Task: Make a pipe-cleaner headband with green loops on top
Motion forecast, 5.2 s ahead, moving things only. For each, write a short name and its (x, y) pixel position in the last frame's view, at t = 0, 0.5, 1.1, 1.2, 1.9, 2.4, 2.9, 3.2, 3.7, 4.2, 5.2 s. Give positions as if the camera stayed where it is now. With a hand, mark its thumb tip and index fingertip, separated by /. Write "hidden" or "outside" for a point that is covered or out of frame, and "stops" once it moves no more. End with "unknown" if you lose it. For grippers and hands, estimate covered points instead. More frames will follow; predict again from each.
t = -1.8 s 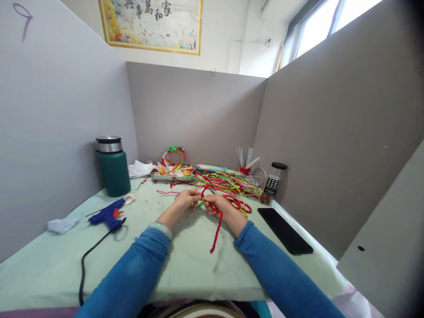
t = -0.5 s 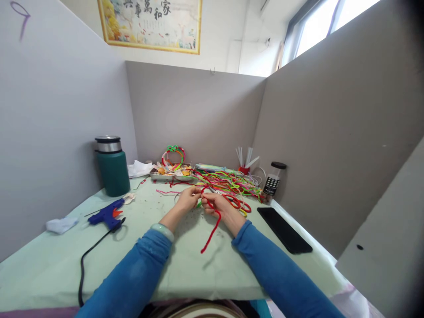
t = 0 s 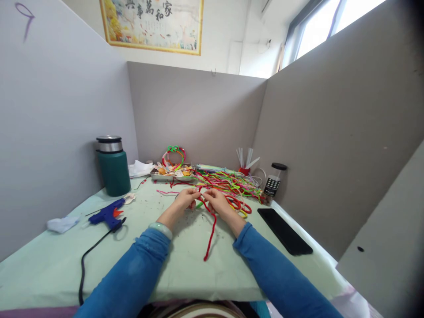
red pipe cleaner: (215, 217) (218, 216) (217, 217) (206, 220) (187, 220) stops

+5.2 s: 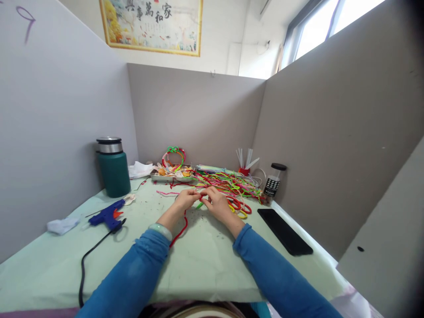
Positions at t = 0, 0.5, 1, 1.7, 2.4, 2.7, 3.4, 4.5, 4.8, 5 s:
red pipe cleaner: (185, 219) (184, 221) (184, 221) (185, 218) (191, 220) (195, 220) (195, 222) (196, 229) (195, 226) (197, 214)
left hand: (204, 195)/(200, 198) (204, 197)/(200, 199) (205, 198)/(200, 199) (205, 195)/(203, 197) (201, 198)/(203, 198) (201, 198)/(200, 201) (206, 198)/(202, 203) (205, 198)/(202, 204) (200, 191)/(196, 195) (189, 183)/(189, 183)
right hand: (203, 199)/(201, 195) (204, 198)/(202, 198) (204, 198)/(206, 202) (206, 198)/(207, 202) (204, 198)/(203, 201) (206, 196)/(204, 199) (207, 193)/(206, 197) (207, 193)/(208, 199) (213, 185)/(215, 193) (223, 179)/(224, 188)

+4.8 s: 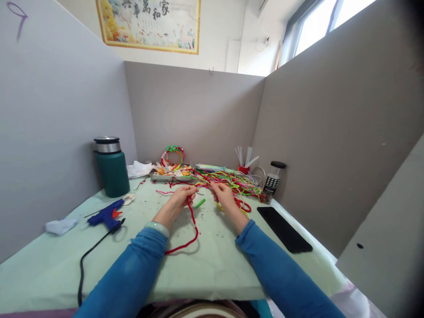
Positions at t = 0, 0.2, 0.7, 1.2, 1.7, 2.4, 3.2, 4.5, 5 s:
red pipe cleaner: (195, 225) (196, 213) (144, 183) (151, 194) (200, 234) (199, 234) (187, 226) (180, 223) (176, 231)
left hand: (199, 190)/(196, 194) (188, 182)/(188, 182) (172, 176)/(170, 175) (171, 175)/(169, 175) (206, 197)/(201, 202) (207, 197)/(203, 202) (207, 198)/(202, 201) (201, 198)/(200, 203) (201, 197)/(200, 202)
right hand: (212, 183)/(214, 192) (223, 178)/(224, 187) unknown

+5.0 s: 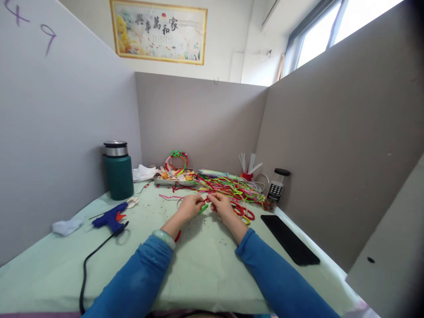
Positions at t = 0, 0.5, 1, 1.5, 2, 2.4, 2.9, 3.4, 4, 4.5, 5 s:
red pipe cleaner: (178, 236) (178, 235) (177, 234) (179, 232) (181, 232) (183, 233) (186, 234) stops
white headband with green-wrapped end: (202, 209) (202, 209) (195, 212) (208, 185) (196, 190) stops
left hand: (204, 203)/(204, 208) (202, 200)/(202, 204) (200, 193)/(200, 196) (200, 196)/(199, 196) (205, 196)/(203, 196) (205, 195)/(205, 195) (204, 194)/(204, 197) stops
right hand: (208, 196)/(208, 200) (208, 197)/(206, 201) (203, 209)/(201, 209) (215, 192)/(215, 192) (205, 197)/(205, 194) (207, 195)/(207, 191) (207, 194)/(206, 191) (206, 195)/(205, 191) (207, 196)/(206, 192) (209, 195)/(205, 192) (208, 196)/(203, 195)

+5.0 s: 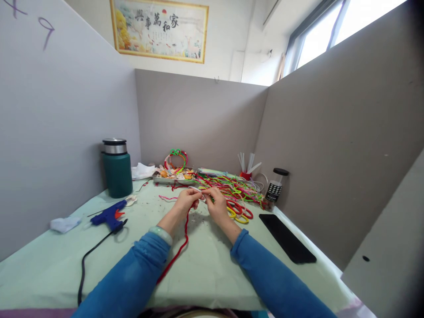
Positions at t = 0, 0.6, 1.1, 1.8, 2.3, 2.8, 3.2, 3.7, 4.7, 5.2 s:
red pipe cleaner: (186, 235) (186, 235) (185, 236) (184, 237) (180, 237) (178, 237) (185, 240) (191, 244) (176, 231) (185, 186)
white headband with green-wrapped end: (197, 189) (197, 190) (197, 190) (197, 190) (199, 196) stops

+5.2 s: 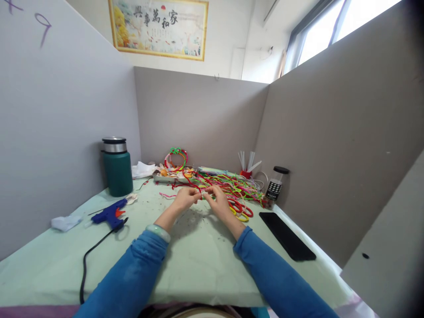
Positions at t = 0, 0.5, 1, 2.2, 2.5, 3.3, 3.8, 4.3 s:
red pipe cleaner: (185, 185) (184, 185) (185, 185) (186, 186) (186, 186) (179, 196) (181, 193) (185, 185)
left hand: (203, 194)/(199, 201) (202, 196)/(197, 203) (201, 197)/(197, 204) (201, 196)/(204, 196) (201, 197)/(204, 197) (197, 204)/(200, 205) (200, 202)/(202, 203) (200, 200)/(202, 204)
right hand: (205, 194)/(205, 193) (201, 200)/(200, 200) (201, 201)/(201, 202) (205, 198)/(203, 197) stops

